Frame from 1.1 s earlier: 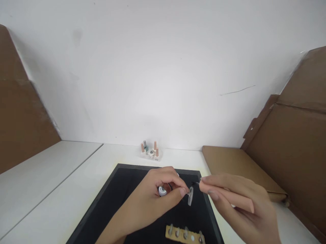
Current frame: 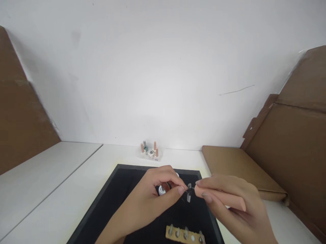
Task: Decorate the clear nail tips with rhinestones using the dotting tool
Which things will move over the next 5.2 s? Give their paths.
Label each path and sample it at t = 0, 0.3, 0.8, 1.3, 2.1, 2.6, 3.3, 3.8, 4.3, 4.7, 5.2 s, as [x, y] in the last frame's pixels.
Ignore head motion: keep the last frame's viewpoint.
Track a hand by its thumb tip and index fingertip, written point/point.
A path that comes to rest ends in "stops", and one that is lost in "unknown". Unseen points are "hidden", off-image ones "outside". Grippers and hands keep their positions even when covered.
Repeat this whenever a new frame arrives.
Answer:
clear nail tip on metal stand: [189, 193] [189, 196] [184, 182] [180, 178] [180, 177] [186, 189] [185, 186] [188, 191] [188, 194] [185, 186] [180, 175]
pink gel brush pen: [220, 197] [221, 196] [222, 192] [212, 197] [215, 208] [219, 200] [218, 200] [224, 191] [220, 194] [227, 190] [219, 200]
left hand: [195, 187]/[200, 197] [195, 188]/[199, 198] [191, 178]/[196, 182] [191, 172]/[193, 178] [190, 171]/[193, 178] [192, 180]/[199, 189] [192, 179]/[197, 188] [192, 184]/[198, 194] [193, 185]/[200, 194] [192, 181]/[197, 190] [188, 168]/[191, 179]
right hand: [213, 189]/[209, 191] [216, 188]/[211, 191] [218, 185]/[209, 184] [210, 191]/[201, 186] [212, 199]/[204, 200] [215, 192]/[210, 194] [214, 191]/[211, 198] [220, 183]/[214, 186] [215, 187]/[212, 192] [221, 182]/[215, 179] [216, 196]/[205, 186]

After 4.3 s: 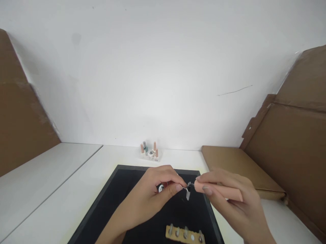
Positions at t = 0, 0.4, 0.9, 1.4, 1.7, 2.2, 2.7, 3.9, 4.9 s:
clear nail tip on metal stand: [188, 192] [185, 184] [180, 174] [181, 174] [180, 173] [179, 170] [178, 168] [179, 170] [182, 172]
pink gel brush pen: [218, 190] [224, 186] [217, 196] [211, 193] [209, 191] [209, 190] [211, 191] [214, 197] [211, 199]
left hand: [192, 183]/[199, 192] [191, 179]/[196, 188] [187, 167]/[191, 178] [189, 167]/[190, 183] [193, 172]/[194, 184] [191, 168]/[193, 181] [190, 165]/[191, 179] [191, 170]/[193, 179] [193, 172]/[195, 179]
right hand: [213, 184]/[211, 189] [219, 179]/[213, 176] [214, 192]/[204, 183] [211, 188]/[201, 182] [209, 187]/[200, 179] [210, 187]/[200, 180] [212, 188]/[202, 182] [211, 192]/[202, 185] [211, 193]/[199, 187]

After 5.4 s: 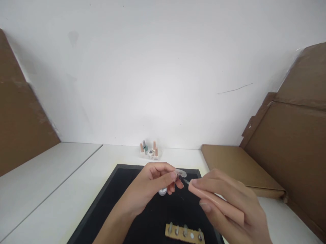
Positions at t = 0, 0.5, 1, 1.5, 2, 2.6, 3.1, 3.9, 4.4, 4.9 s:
clear nail tip on metal stand: [180, 174] [180, 174] [180, 174] [179, 174] [179, 174] [179, 174] [178, 181] [180, 185] [180, 186] [179, 190]
pink gel brush pen: [215, 201] [218, 199] [216, 200] [224, 204] [222, 198] [223, 200] [225, 202] [224, 213] [222, 212] [225, 213]
left hand: [192, 172]/[193, 182] [192, 172]/[193, 183] [192, 173]/[194, 183] [191, 173]/[194, 181] [191, 173]/[193, 183] [190, 172]/[193, 182] [192, 177]/[192, 182] [192, 178]/[193, 181] [195, 180]/[195, 182] [194, 183]/[195, 184]
right hand: [212, 193]/[203, 187] [214, 193]/[203, 186] [213, 193]/[206, 193] [216, 191]/[208, 192] [217, 189]/[209, 187] [218, 187]/[213, 193] [220, 192]/[212, 191] [217, 195]/[212, 208] [220, 209]/[217, 214] [227, 215]/[213, 212]

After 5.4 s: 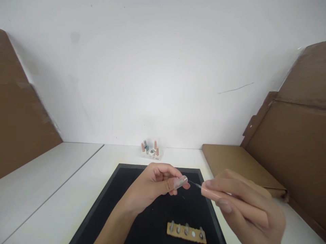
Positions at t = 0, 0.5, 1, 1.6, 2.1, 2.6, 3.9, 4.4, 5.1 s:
pink gel brush pen: [233, 203] [229, 205] [227, 205] [229, 205] [231, 207] [233, 208] [233, 210] stops
right hand: [228, 196]/[217, 193] [223, 190]/[215, 195] [222, 192]/[212, 191] [222, 192]/[213, 193] [225, 189]/[220, 201] [226, 189]/[221, 200] [226, 191]/[220, 203] [227, 191]/[221, 204] [229, 192]/[220, 205]

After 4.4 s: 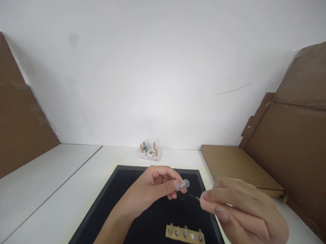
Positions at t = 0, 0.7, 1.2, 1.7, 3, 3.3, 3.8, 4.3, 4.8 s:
clear nail tip on metal stand: [182, 185] [182, 185] [182, 186] [182, 188] [184, 187] [184, 188] [184, 186] [182, 178] [182, 178]
pink gel brush pen: [233, 215] [234, 215] [234, 215] [234, 215] [230, 211] [227, 208] [219, 205] [218, 205] [215, 201]
left hand: [196, 181]/[196, 189] [196, 181]/[195, 188] [196, 181]/[195, 189] [195, 182]/[197, 189] [193, 180]/[196, 191] [192, 177]/[196, 192] [193, 176]/[196, 190] [192, 170]/[193, 184] [190, 169]/[193, 181]
right hand: [226, 195]/[220, 209] [228, 196]/[220, 209] [227, 197]/[220, 209] [228, 195]/[220, 207] [222, 198]/[213, 194] [222, 198]/[211, 194] [217, 195]/[204, 191] [217, 196]/[206, 193] [215, 192]/[205, 192]

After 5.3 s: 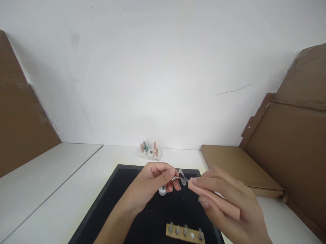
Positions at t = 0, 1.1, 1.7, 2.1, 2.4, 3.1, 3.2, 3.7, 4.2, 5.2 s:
clear nail tip on metal stand: [181, 177] [181, 176] [176, 174] [180, 185] [195, 223] outside outside outside outside outside
pink gel brush pen: [213, 199] [218, 207] [224, 215] [229, 180] [212, 183] [198, 199] [198, 200] [197, 210] [200, 209] [199, 216]
left hand: [189, 169]/[192, 182] [188, 168]/[192, 180] [186, 169]/[189, 179] [197, 191]/[195, 187] [221, 238]/[211, 221] outside outside outside outside outside
right hand: [214, 192]/[203, 188] [217, 193]/[206, 198] [220, 198]/[213, 203] [233, 172]/[227, 180] [221, 175]/[217, 172] [205, 199]/[201, 194] [204, 201]/[201, 197] [204, 211]/[199, 210] [205, 206]/[202, 209] [205, 216]/[202, 216]

